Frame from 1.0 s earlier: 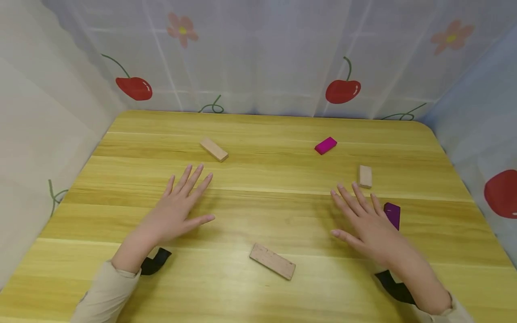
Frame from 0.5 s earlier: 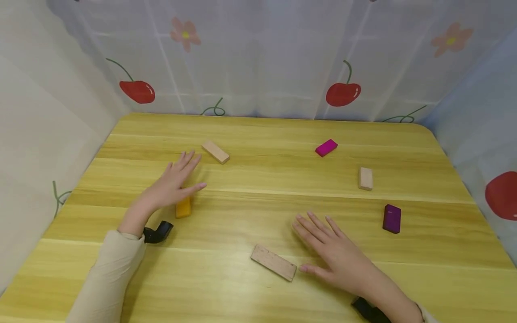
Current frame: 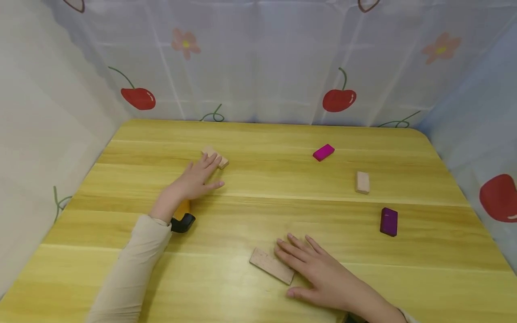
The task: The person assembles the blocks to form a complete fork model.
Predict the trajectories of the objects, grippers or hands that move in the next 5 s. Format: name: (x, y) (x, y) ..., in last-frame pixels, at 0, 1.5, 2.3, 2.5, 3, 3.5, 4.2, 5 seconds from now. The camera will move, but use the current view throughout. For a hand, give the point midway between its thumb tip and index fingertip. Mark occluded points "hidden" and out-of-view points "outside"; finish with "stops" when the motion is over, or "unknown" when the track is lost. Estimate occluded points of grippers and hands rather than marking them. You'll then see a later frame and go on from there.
long speckled wooden block: (271, 266) (267, 265) (278, 246) (280, 238) (287, 218) (280, 196) (280, 191) (278, 191)
right hand: (281, 271) (282, 266) (292, 240) (295, 230) (294, 200) (282, 178) (278, 173) (273, 180)

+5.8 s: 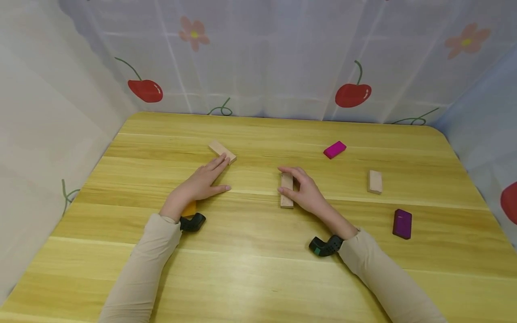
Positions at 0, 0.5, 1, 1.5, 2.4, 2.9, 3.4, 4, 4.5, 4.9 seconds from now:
long pale wooden block: (222, 151) (222, 151) (222, 151) (222, 151) (223, 153) (221, 157) (221, 157) (268, 160) (278, 169) (279, 170)
right hand: (281, 179) (281, 179) (290, 181) (291, 199) stops

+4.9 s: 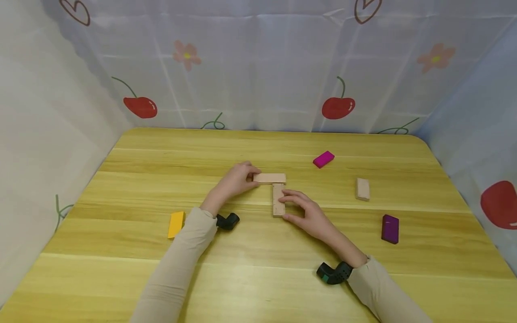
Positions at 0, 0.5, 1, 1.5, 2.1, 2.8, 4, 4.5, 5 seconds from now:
short wooden block: (363, 189) (363, 189) (363, 189) (363, 189) (363, 189) (363, 189) (362, 188) (364, 184) (349, 179)
left hand: (264, 179) (269, 180) (270, 179) (273, 179) (280, 184) stops

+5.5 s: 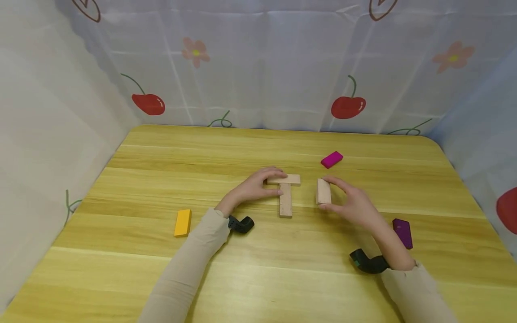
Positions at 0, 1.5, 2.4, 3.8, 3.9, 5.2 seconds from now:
short wooden block: (324, 192) (290, 230) stops
right hand: (324, 193) (288, 230) (286, 227) (283, 232) (282, 231) (400, 218)

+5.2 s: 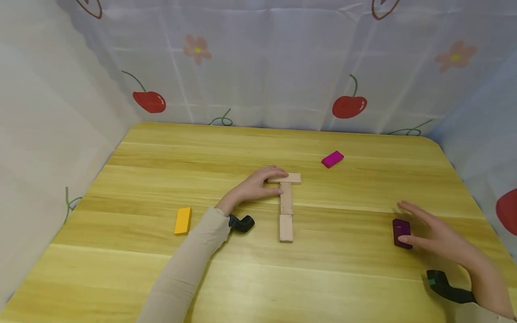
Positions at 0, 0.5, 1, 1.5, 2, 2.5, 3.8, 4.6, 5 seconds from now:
dark purple block: (402, 233) (402, 233) (401, 231) (402, 229) (401, 212) (364, 182) (306, 162) (302, 166) (301, 166)
right hand: (400, 218) (397, 229) (398, 230) (401, 228) (401, 212) (364, 184) (308, 161) (306, 161) (321, 151)

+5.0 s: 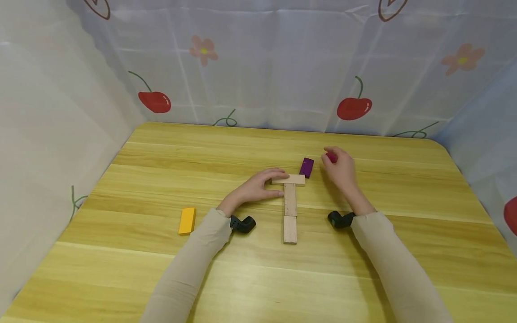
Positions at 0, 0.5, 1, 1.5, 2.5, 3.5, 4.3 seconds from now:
magenta block: (334, 157) (336, 157) (337, 156) (336, 147) (290, 160) (288, 164) (289, 165)
right hand: (326, 152) (341, 153) (341, 157) (338, 148) (293, 160) (290, 161) (294, 169)

